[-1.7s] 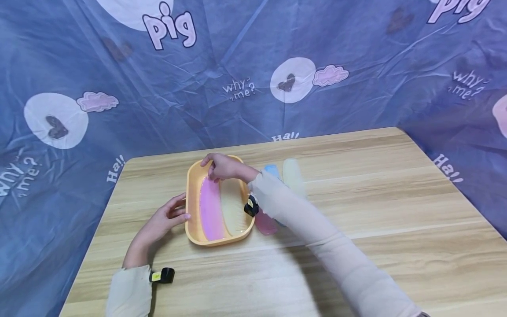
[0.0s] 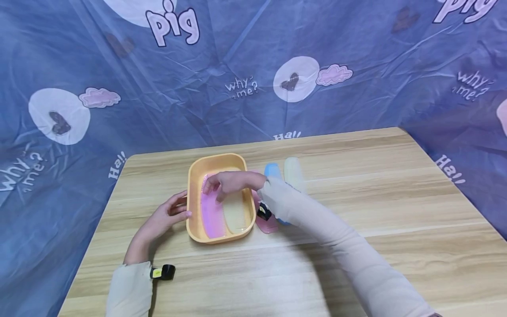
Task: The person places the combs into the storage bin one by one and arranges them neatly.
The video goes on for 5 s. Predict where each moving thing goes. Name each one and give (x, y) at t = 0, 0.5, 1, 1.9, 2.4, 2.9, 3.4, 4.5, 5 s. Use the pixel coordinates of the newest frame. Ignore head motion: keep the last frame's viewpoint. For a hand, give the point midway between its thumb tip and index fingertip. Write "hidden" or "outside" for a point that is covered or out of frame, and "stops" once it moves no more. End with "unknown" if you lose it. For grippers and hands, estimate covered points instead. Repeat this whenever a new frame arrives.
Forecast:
right hand: (214, 200) (217, 204) (213, 204) (219, 186) (231, 170) (256, 156) (278, 150) (297, 157) (300, 161)

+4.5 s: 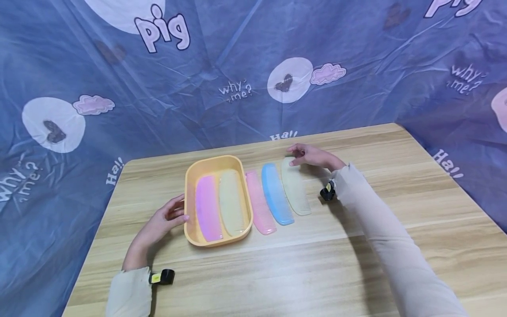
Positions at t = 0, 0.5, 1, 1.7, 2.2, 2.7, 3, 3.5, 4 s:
right hand: (294, 157) (298, 161) (297, 164) (304, 166) (308, 166) (309, 165) (310, 163) (310, 159) (311, 155)

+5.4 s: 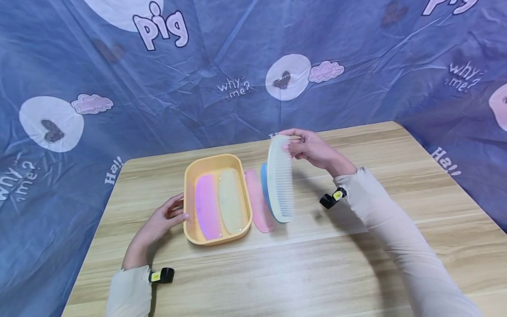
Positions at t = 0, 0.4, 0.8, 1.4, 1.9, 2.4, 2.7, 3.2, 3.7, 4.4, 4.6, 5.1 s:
pale green comb: (280, 178) (264, 178) (249, 181) (239, 183) (233, 184) (230, 188) (230, 190) (231, 192) (231, 192) (231, 200) stops
right hand: (286, 142) (270, 140) (255, 143) (243, 145) (237, 148) (235, 155) (233, 158) (234, 160) (233, 161) (236, 158) (239, 155) (244, 152)

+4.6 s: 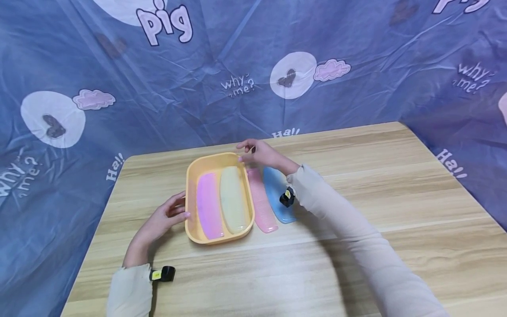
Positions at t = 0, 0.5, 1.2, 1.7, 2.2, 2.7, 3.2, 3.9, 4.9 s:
right hand: (241, 154) (247, 151) (264, 159) (273, 165) (277, 168) (278, 168) (279, 169) (284, 167) (288, 160)

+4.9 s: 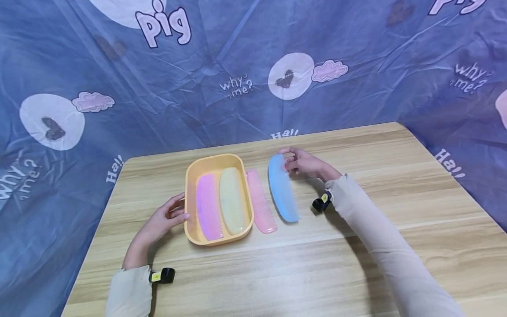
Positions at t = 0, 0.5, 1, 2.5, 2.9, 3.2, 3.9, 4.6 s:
blue comb: (281, 188) (279, 180) (271, 174) (224, 188) (211, 193) (209, 194) (207, 198) (208, 199)
right hand: (286, 160) (288, 150) (279, 143) (231, 153) (222, 158) (219, 160) (212, 166) (214, 168)

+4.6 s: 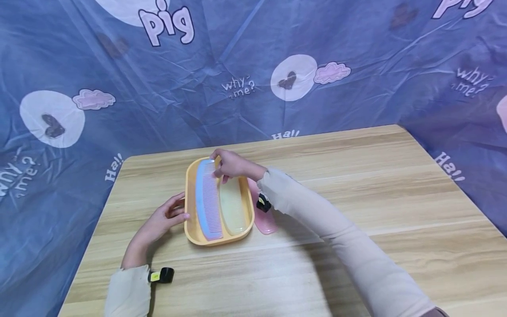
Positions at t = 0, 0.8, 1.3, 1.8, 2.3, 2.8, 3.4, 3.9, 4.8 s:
pink comb: (260, 210) (260, 210) (260, 210) (260, 210) (260, 210) (260, 210) (260, 202) (262, 203) (266, 196)
right hand: (215, 168) (222, 159) (233, 156) (250, 156) (257, 167) (259, 177) (260, 179) (267, 179) (274, 169)

